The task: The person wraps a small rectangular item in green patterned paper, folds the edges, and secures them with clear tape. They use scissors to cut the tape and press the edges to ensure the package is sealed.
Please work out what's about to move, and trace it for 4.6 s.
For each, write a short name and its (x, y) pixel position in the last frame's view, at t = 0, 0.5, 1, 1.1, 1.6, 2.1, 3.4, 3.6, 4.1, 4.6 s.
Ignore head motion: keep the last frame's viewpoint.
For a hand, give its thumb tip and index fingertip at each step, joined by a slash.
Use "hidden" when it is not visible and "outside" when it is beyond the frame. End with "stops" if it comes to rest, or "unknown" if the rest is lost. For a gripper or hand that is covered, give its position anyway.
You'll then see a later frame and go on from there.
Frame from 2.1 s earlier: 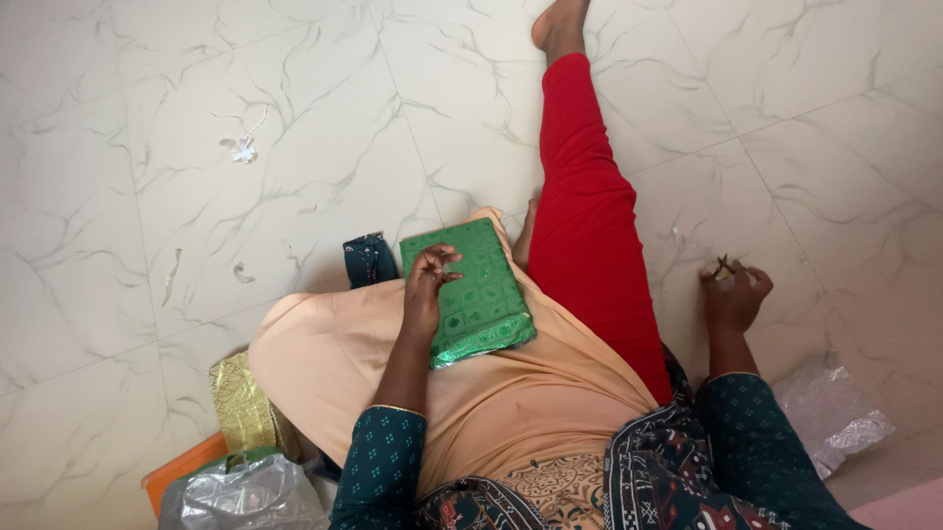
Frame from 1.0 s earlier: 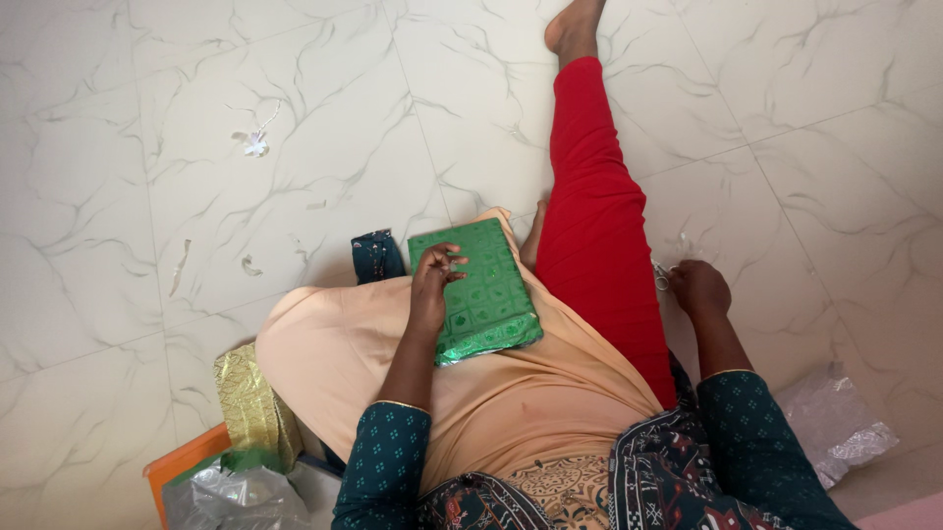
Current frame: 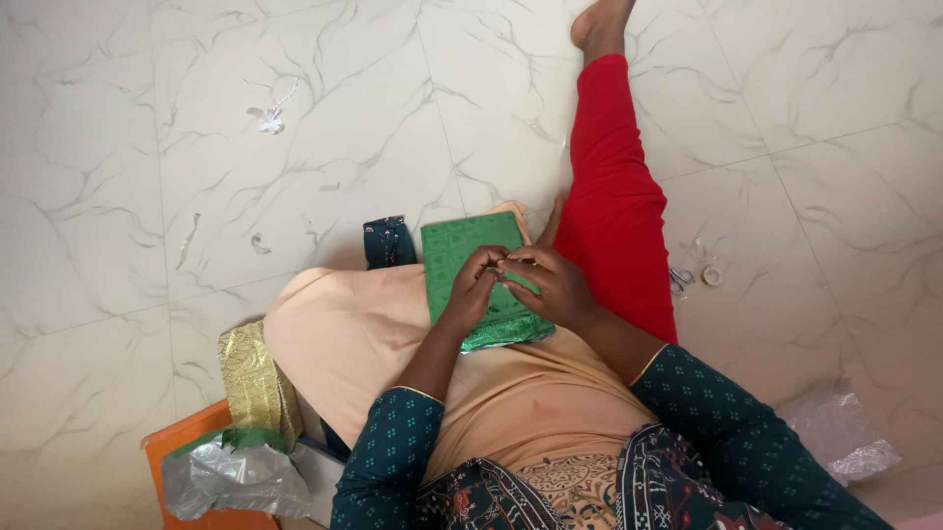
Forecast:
left hand: (495, 271)/(505, 259) (501, 272)/(512, 263) (501, 269)/(510, 263) (502, 269)/(511, 262) (503, 269)/(509, 267) (507, 270)/(510, 264) (515, 274)/(516, 267) stops
right hand: (505, 288)/(502, 263) (510, 274)/(510, 263) (517, 270)/(509, 251) (522, 271)/(509, 256) (523, 268)/(512, 255) (514, 273)/(514, 260) (522, 270)/(514, 261) stops

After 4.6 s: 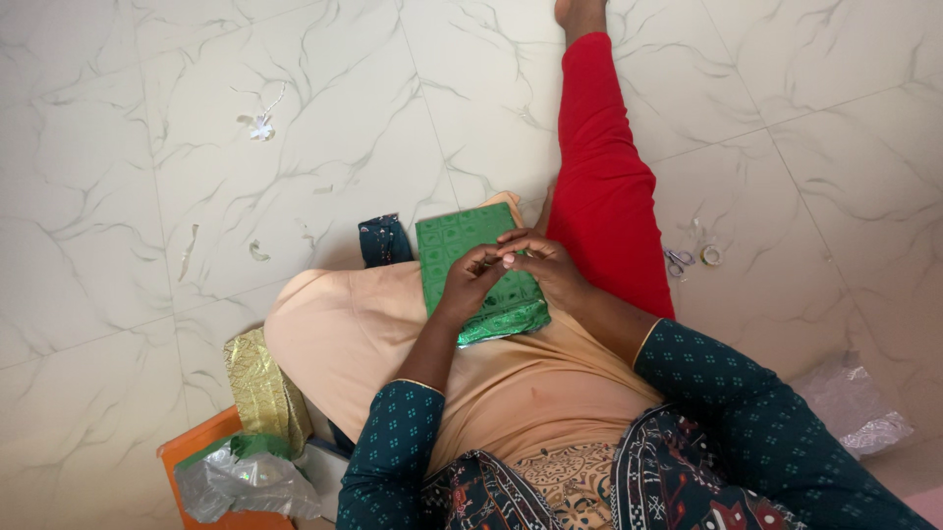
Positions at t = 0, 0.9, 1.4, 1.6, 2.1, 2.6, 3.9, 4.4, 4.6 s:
left hand: (507, 264)/(508, 254) (508, 262)/(504, 256) (515, 263)/(509, 245) (519, 264)/(495, 249) (506, 249)/(498, 245) (506, 248)/(500, 242) (497, 251)/(498, 239) stops
right hand: (511, 258)/(503, 254) (516, 250)/(509, 248) (513, 249)/(507, 245) (512, 248)/(507, 245) (505, 249)/(502, 244) (507, 248)/(503, 242) (501, 259)/(491, 240) stops

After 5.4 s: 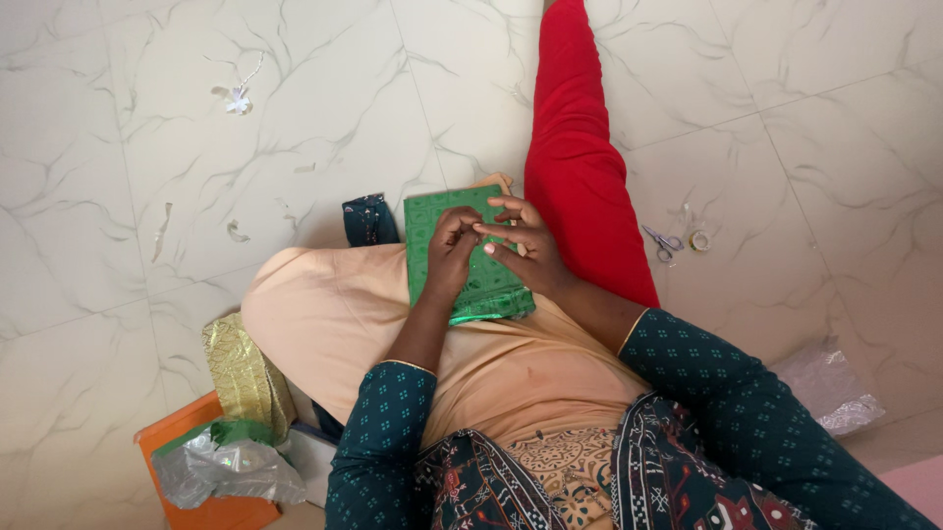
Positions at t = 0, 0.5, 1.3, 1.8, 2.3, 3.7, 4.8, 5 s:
piece of clear tape: (476, 228) (480, 230) (490, 241) (481, 227) (484, 228) (479, 228) (482, 239) (483, 240)
left hand: (475, 233)/(480, 225) (485, 236)/(484, 227) (495, 248)/(495, 242) (480, 236)/(484, 232) (487, 235)/(483, 221) (483, 233)/(476, 223) (490, 244)/(484, 240) (488, 244)/(481, 241)
right hand: (487, 251)/(477, 230) (491, 242)/(487, 229) (501, 244)/(497, 242) (551, 197)/(492, 217) (564, 190)/(485, 213) (550, 198)/(486, 217) (496, 243)/(490, 239) (498, 240)/(494, 236)

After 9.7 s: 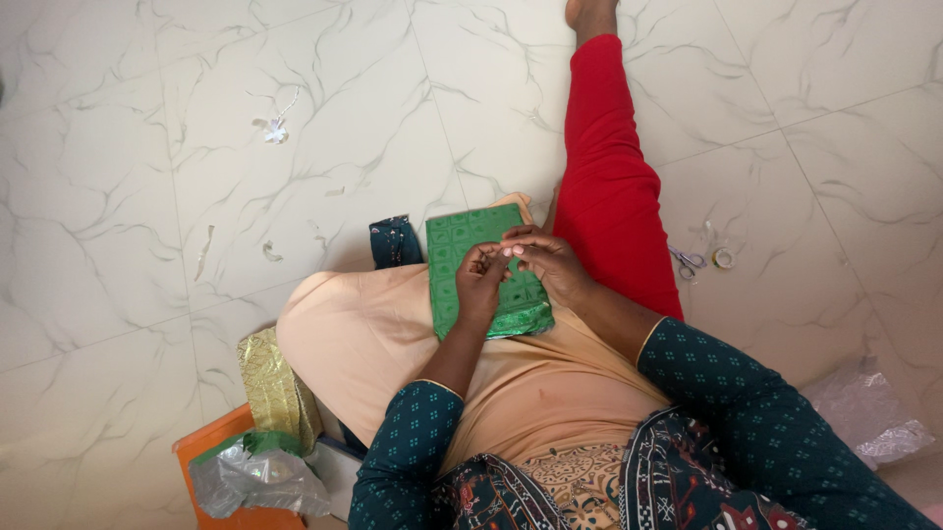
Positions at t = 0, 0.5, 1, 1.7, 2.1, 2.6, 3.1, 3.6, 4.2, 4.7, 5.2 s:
left hand: (508, 252)/(505, 249) (503, 253)/(506, 247) (501, 253)/(505, 252) (503, 245)/(511, 248) (507, 244)/(513, 243) (512, 246)/(512, 243) (511, 246)/(510, 244) (497, 246)/(501, 242) (491, 244)/(486, 233) stops
right hand: (520, 248)/(509, 246) (517, 253)/(504, 248) (513, 256)/(503, 251) (518, 248)/(510, 244) (520, 245)/(513, 242) (533, 238)/(516, 236) (531, 238)/(512, 238) (521, 249)/(502, 242) (514, 258)/(496, 242) (503, 269)/(485, 241) (517, 248)/(487, 238)

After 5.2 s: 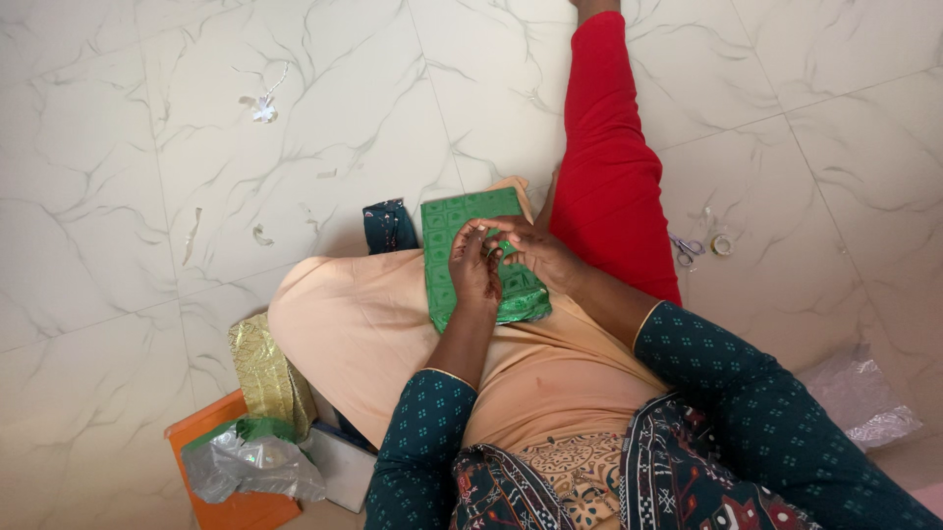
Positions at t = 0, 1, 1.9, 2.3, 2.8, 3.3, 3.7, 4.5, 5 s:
left hand: (481, 227)/(480, 220) (484, 230)/(478, 224) (489, 232)/(489, 230) (485, 231)/(487, 227) (499, 236)/(489, 224) (487, 232)/(477, 225) (484, 231)/(473, 225) (493, 234)/(483, 227) (494, 234)/(486, 225)
right hand: (512, 233)/(482, 222) (532, 225)/(506, 218) (518, 231)/(514, 231) (517, 236)/(512, 221) (516, 238)/(513, 223) (513, 240)/(510, 224) (516, 236)/(510, 221) (516, 235)/(511, 231) (520, 229)/(515, 230)

